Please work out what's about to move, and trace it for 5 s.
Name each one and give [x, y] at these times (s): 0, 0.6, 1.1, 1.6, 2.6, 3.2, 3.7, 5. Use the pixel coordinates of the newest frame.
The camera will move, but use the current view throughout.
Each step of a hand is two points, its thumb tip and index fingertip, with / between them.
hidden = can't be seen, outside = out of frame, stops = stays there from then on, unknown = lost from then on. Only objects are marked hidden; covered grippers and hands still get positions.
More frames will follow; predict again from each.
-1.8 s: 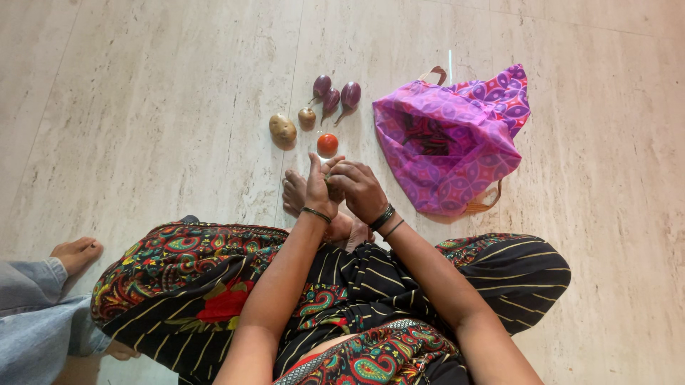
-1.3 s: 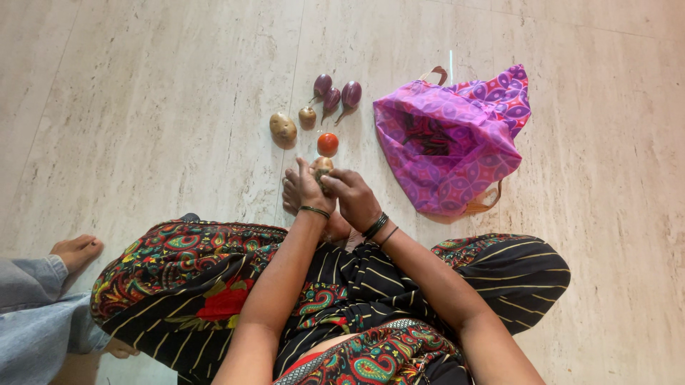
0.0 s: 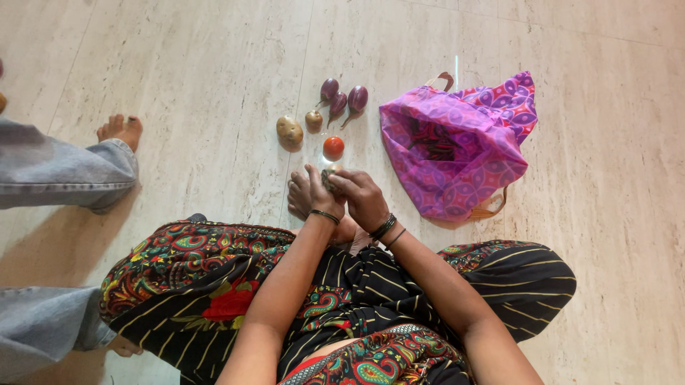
brown potato: [332, 175] [337, 178] [345, 185] [347, 183] [345, 190] [332, 173] [330, 175] hidden
small dark patterned cloth: [329, 180] [337, 182] [343, 175] [352, 170] [342, 180] [331, 179] [338, 170] [331, 172]
left hand: [311, 164]/[299, 173] [313, 162]/[323, 172] [316, 161]/[310, 169] [322, 157]/[351, 168] [329, 160]/[299, 170] [300, 161]/[317, 164] [306, 158]/[303, 167] [318, 163]/[304, 170]
right hand: [345, 188]/[333, 176] [353, 184]/[339, 179] [357, 178]/[344, 170] [364, 172]/[351, 161] [345, 183]/[341, 176] [344, 186]/[331, 178] [351, 182]/[340, 168] [353, 184]/[336, 175]

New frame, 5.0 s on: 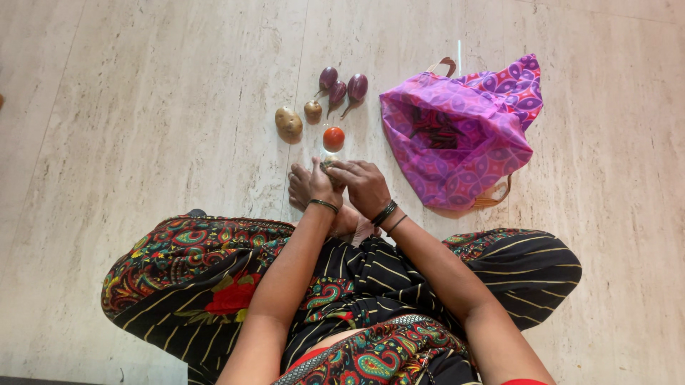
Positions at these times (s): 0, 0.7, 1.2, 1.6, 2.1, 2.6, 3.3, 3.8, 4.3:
brown potato: hidden [327, 161] [326, 162] [339, 169] [341, 168] [348, 172] [349, 174] [348, 176] [341, 176]
small dark patterned cloth: [326, 167] [321, 164] [324, 168] [345, 160] [348, 156] [345, 152] [346, 155] [345, 155] [336, 161]
left hand: [314, 157]/[300, 165] [305, 150]/[331, 156] [294, 154]/[303, 154] [311, 153]/[337, 157] [316, 147]/[342, 154] [335, 152]/[345, 155] [336, 155]/[345, 154] [339, 156]/[347, 155] [324, 161]/[298, 166]
right hand: [349, 178]/[331, 169] [341, 179]/[325, 167] [346, 180]/[327, 168] [358, 167]/[345, 152] [366, 165]/[352, 152] [363, 164]/[349, 148] [363, 166]/[348, 150] [362, 163]/[347, 151] [351, 171]/[338, 159]

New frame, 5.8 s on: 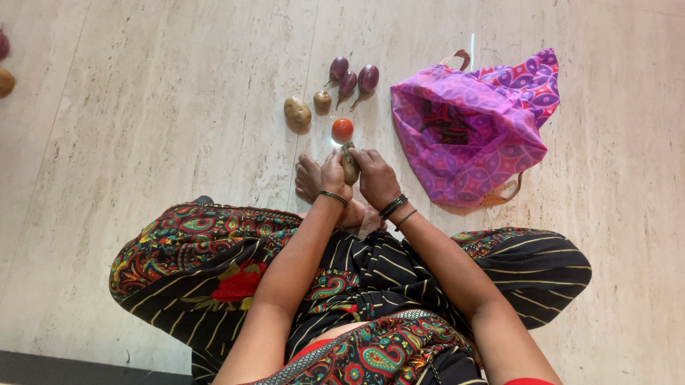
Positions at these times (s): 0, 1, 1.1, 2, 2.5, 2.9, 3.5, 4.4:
brown potato: [349, 168] [348, 166] [350, 167] [329, 166] [316, 174] [328, 182] [322, 183] [329, 181]
small dark patterned cloth: [349, 151] [352, 146] [354, 150] [337, 163] [326, 173] [332, 172] [327, 176] [335, 163]
left hand: [336, 148]/[345, 145] [341, 143]/[348, 143] [343, 144]/[348, 143] [318, 151]/[320, 151] [304, 163]/[314, 160] [317, 164]/[309, 162] [310, 165]/[307, 159] [319, 167]/[323, 160]
right hand: [363, 165]/[352, 148] [366, 164]/[354, 144] [364, 164]/[355, 144] [350, 186]/[338, 164] [339, 195]/[327, 177] [345, 182]/[335, 165] [342, 192]/[330, 177] [348, 180]/[339, 163]

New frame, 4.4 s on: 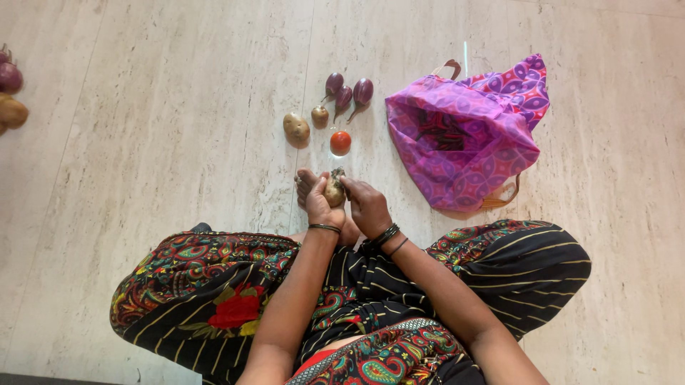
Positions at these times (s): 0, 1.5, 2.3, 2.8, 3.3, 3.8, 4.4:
brown potato: [334, 191] [335, 191] [343, 193] [349, 192] stops
small dark patterned cloth: [338, 176] [333, 177] [341, 181] [348, 180] [345, 178] [323, 180] [348, 171]
left hand: [323, 179]/[326, 172] [301, 176]/[332, 166] [317, 170]/[321, 163] [329, 162]/[322, 154] [329, 160]/[314, 158] [300, 168]/[334, 165] [342, 164]/[357, 169]
right hand: [352, 193]/[342, 176] [347, 190]/[335, 174] [353, 184]/[343, 173] [360, 183]/[350, 177] [358, 181]/[347, 174] [336, 205]/[324, 182] [354, 180]/[351, 167]

